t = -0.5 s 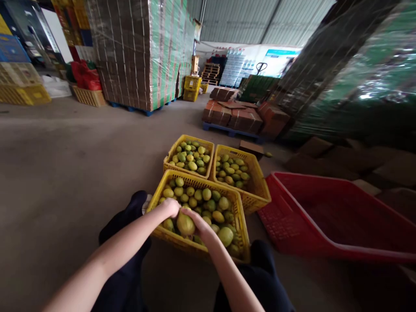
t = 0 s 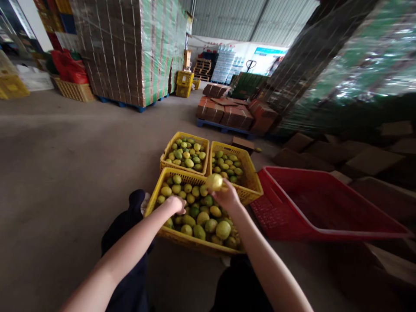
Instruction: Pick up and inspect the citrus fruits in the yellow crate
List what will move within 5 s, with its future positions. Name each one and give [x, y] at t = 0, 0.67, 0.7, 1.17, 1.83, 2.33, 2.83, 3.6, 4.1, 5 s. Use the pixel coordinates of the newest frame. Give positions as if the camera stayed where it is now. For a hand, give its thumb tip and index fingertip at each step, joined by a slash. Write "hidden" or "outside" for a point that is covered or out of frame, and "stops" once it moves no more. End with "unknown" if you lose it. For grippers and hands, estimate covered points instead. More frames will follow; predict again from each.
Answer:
yellow citrus fruit with green patch: hidden hidden hidden hidden [199, 188] [229, 202] [248, 206] [241, 204] [241, 203] [217, 203]
left hand: [184, 213]/[183, 208] [183, 218]/[181, 213] [183, 218]/[181, 213] [174, 221]/[175, 215] [203, 182]/[203, 185] [171, 216]/[167, 216] unknown
right hand: [218, 180]/[212, 181] [216, 193]/[213, 187] [216, 193]/[214, 187] [228, 195]/[230, 191] [222, 190]/[218, 191] [231, 193]/[230, 191] [254, 199]/[251, 197] [248, 199]/[246, 198] [248, 198]/[246, 197] [221, 192]/[216, 192]

